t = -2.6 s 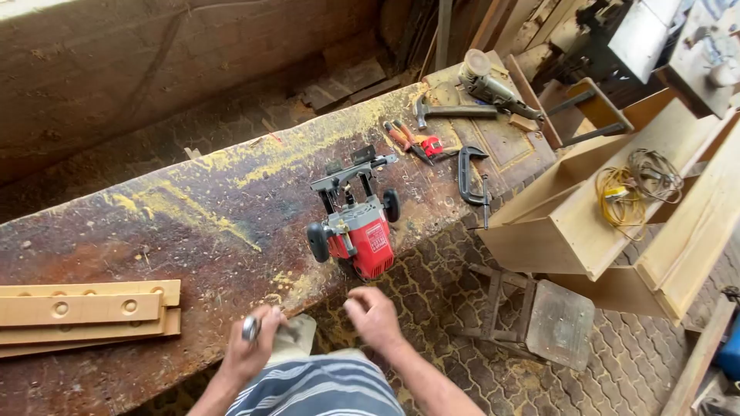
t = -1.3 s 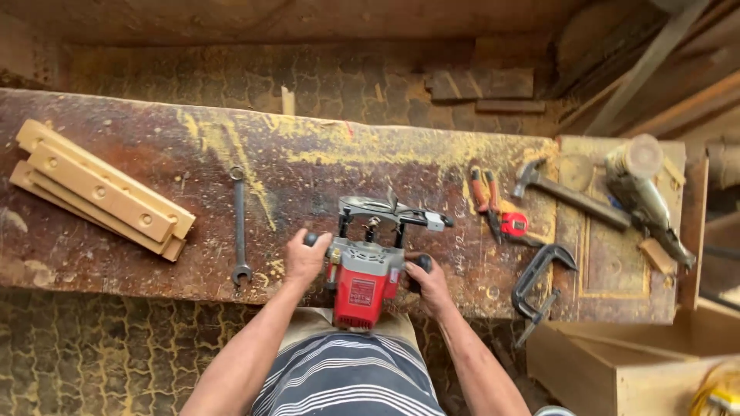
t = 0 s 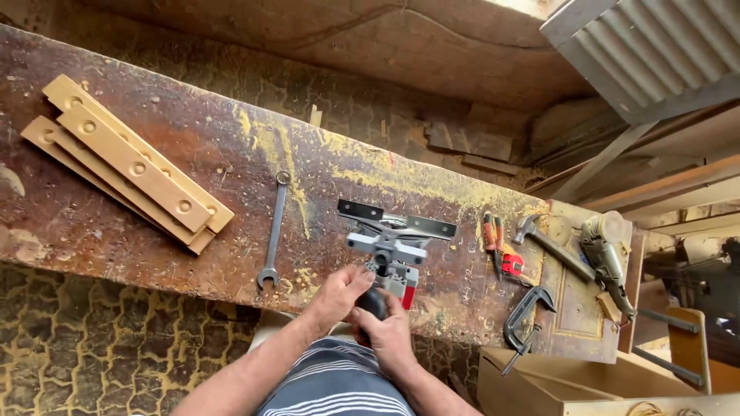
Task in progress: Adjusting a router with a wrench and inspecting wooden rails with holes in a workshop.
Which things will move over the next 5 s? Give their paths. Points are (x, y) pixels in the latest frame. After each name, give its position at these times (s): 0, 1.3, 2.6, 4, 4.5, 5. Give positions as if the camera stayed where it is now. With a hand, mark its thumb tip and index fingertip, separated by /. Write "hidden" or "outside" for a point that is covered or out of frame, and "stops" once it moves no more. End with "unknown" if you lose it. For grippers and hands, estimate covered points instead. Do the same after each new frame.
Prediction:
red and grey plunge router: (385, 268) (372, 272) (388, 269) (417, 263) (417, 266) (401, 270)
steel combination wrench: (275, 231) (286, 215) (384, 293) (465, 269) (489, 277) (476, 276)
left hand: (371, 276)/(373, 282) (278, 239)/(279, 236) (386, 303)/(381, 299) (500, 291)/(492, 287) (510, 300)/(491, 304) (511, 298)/(498, 301)
right hand: (356, 311)/(369, 289) (382, 272)/(402, 238) (392, 270)/(404, 240) (413, 275)/(420, 242) (409, 279)/(427, 246) (405, 273)/(419, 247)

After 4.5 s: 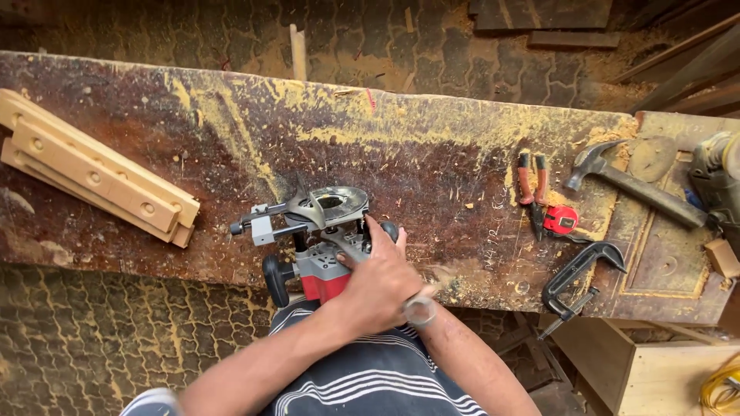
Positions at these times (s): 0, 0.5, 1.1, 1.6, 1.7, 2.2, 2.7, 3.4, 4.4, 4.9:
red and grey plunge router: (328, 254) (325, 253) (316, 240) (325, 248) (325, 248) (313, 248) (317, 251) (331, 255) (323, 237) (327, 250)
steel combination wrench: (382, 277) (399, 262) (284, 292) (249, 274) (251, 270) (359, 262) (397, 247) (285, 301) (302, 279) (316, 281)
left hand: (429, 295)/(408, 297) (456, 280)/(443, 283) (332, 322)/(309, 314) (259, 271)/(270, 274) (261, 267)/(273, 260) (407, 284)/(406, 280) (449, 253)/(439, 258) (313, 297)/(302, 300) (345, 300)/(324, 298) (333, 344)/(321, 328)
right hand: (341, 259)/(370, 217) (342, 251)/(368, 215) (337, 249)/(354, 215) (335, 245)/(354, 213) (334, 247)/(352, 214) (325, 258)/(353, 212) (334, 256)/(365, 216) (341, 253)/(362, 216) (339, 253)/(364, 214) (335, 257)/(364, 214)

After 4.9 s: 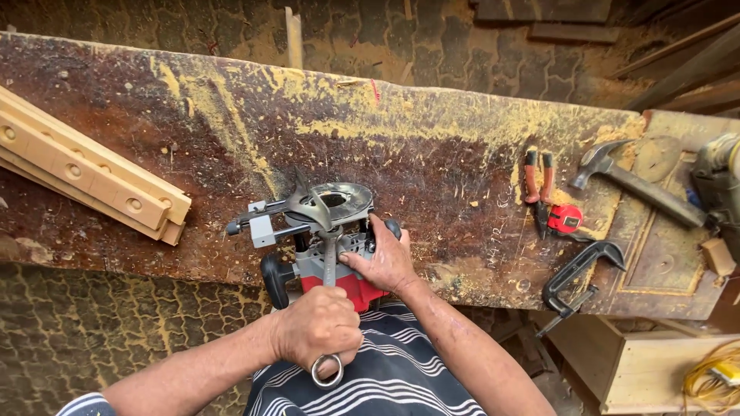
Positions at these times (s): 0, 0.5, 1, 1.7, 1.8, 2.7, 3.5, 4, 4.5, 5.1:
red and grey plunge router: (333, 253) (334, 246) (322, 263) (341, 237) (336, 236) (317, 240) (330, 263) (330, 260) (331, 261) (329, 249)
steel combination wrench: (328, 295) (416, 222) (283, 392) (201, 235) (198, 232) (193, 232) (193, 232) (193, 232) (193, 232) (199, 237)
left hand: (348, 359)/(335, 344) (463, 228)/(461, 228) (348, 405)/(353, 395) (251, 208)/(259, 209) (254, 220)/(258, 221) (271, 243)/(268, 249) (337, 257)/(287, 220) (333, 261)/(299, 239) (333, 261)/(302, 240) (239, 214)/(242, 221)
right hand: (342, 260)/(370, 214) (350, 258)/(366, 216) (333, 266)/(355, 218) (355, 212)/(368, 201) (345, 210)/(359, 196) (339, 212)/(347, 198) (322, 235)/(340, 214) (343, 230)/(358, 211) (342, 225)/(369, 201) (341, 224)/(387, 189)

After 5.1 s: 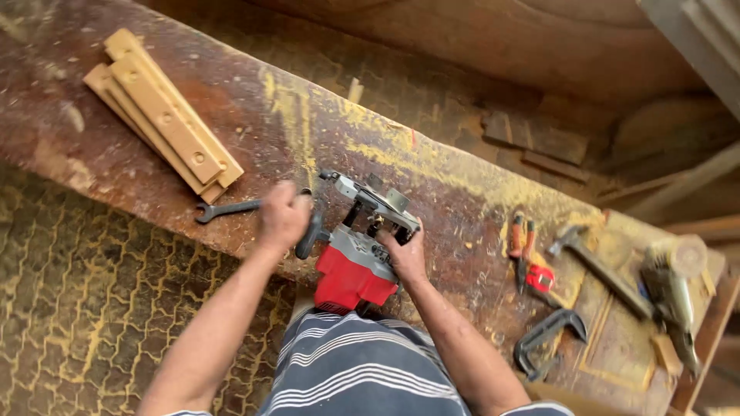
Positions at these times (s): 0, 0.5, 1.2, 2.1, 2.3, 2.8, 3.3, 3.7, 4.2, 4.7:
steel combination wrench: (254, 205) (242, 212) (314, 234) (351, 261) (332, 251) (323, 215) (374, 254) (423, 280) (409, 292) (262, 202)
left hand: (299, 197)/(295, 205) (267, 195)/(268, 193) (319, 227)/(330, 227) (364, 260)/(368, 252) (343, 247)/(350, 239) (323, 206)/(332, 210) (385, 255)/(380, 262) (437, 298)/(434, 295) (422, 305)/(414, 306) (282, 221)/(273, 229)
right hand: (385, 229)/(422, 218) (376, 247)/(403, 224) (380, 249)/(401, 231) (380, 252)/(404, 231) (380, 253)/(405, 229) (380, 252)/(406, 230) (376, 251)/(405, 231) (374, 253)/(402, 238) (377, 256)/(418, 245) (373, 230)/(390, 224)

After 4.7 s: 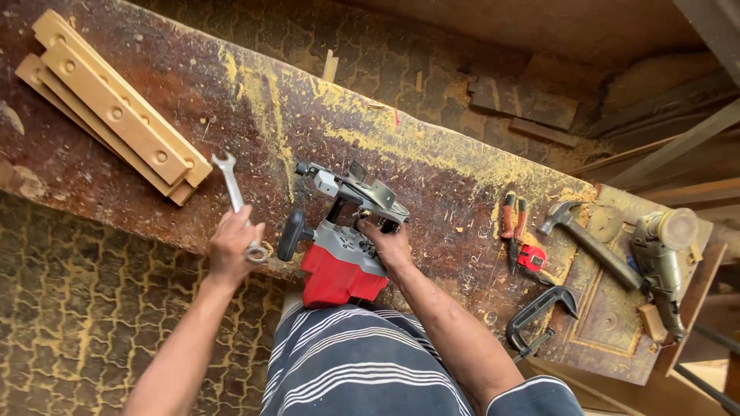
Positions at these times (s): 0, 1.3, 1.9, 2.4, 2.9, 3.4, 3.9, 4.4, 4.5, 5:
red and grey plunge router: (348, 244) (350, 248) (351, 247) (356, 246) (356, 233) (354, 229) (347, 233) (348, 236) (354, 235) (344, 247)
steel combination wrench: (239, 206) (255, 172) stops
left hand: (263, 224)/(254, 234) (364, 250)/(325, 211) (362, 249)/(328, 210) (366, 250)/(330, 209) (368, 242)/(330, 201) (375, 231)/(369, 235) (375, 212)/(375, 223) (373, 213)/(373, 221) (376, 223)/(375, 231) (234, 248)/(223, 261)
right hand: (358, 226)/(377, 215) (359, 230)/(372, 216) (410, 217)/(410, 207) (382, 203)/(388, 203) (387, 206)/(384, 200) (392, 211)/(391, 198) (388, 204)/(380, 201) (390, 198)/(386, 196) (395, 197)/(388, 185) (456, 175)/(455, 186)

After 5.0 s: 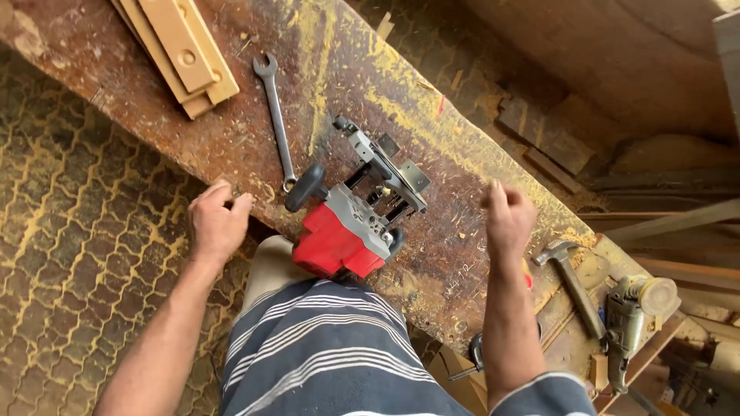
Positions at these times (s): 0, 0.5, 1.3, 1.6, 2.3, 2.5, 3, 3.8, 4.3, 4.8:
red and grey plunge router: (355, 215) (355, 215) (369, 230) (359, 228) (360, 238) (362, 238) (363, 240) (361, 236) (353, 235) (350, 242)
steel combination wrench: (277, 122) (271, 143) (240, 160) (212, 167) (307, 236) (309, 227) (335, 254) (362, 260) (438, 248) (254, 203)
left hand: (246, 193)/(230, 203) (281, 166)/(278, 164) (239, 157)/(230, 167) (241, 165)/(243, 166) (324, 228)/(337, 225) (322, 220)/(337, 216) (353, 248)/(353, 242) (381, 253)/(374, 241) (440, 249)/(430, 246) (270, 188)/(248, 198)
right hand: (490, 185)/(485, 195) (380, 300)/(382, 296) (380, 230)/(383, 219) (369, 226)/(370, 216) (363, 233)/(369, 227) (363, 234)/(369, 228) (363, 236)/(369, 230) (358, 229)/(368, 228) (375, 215)/(373, 211) (353, 220)/(368, 220)

